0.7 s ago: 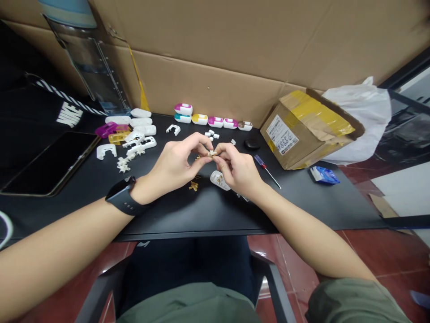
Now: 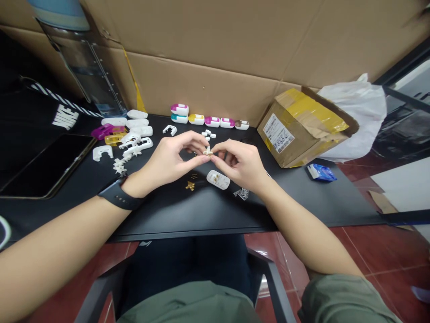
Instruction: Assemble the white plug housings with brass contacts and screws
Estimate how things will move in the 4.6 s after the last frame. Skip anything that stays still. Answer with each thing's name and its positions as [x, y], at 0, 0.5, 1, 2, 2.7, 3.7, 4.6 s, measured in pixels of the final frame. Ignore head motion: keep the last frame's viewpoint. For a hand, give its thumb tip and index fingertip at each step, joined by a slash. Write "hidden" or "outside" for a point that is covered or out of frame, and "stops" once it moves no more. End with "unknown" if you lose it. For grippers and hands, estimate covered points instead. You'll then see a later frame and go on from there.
white plug insert with brass contacts: [208, 152] [197, 142] [191, 136] [195, 139] [208, 151] [209, 152] [206, 155]
left hand: [210, 159]/[209, 148] [198, 147]/[204, 144] [198, 144]/[200, 137] [198, 143]/[201, 135] [211, 157]/[210, 147] [214, 160]/[208, 143] [215, 162]/[206, 144]
right hand: [211, 158]/[211, 157] [251, 133]/[245, 132] [220, 148]/[214, 142] [207, 140]/[201, 144] [216, 158]/[217, 151] [214, 162]/[216, 151] [211, 162]/[215, 155]

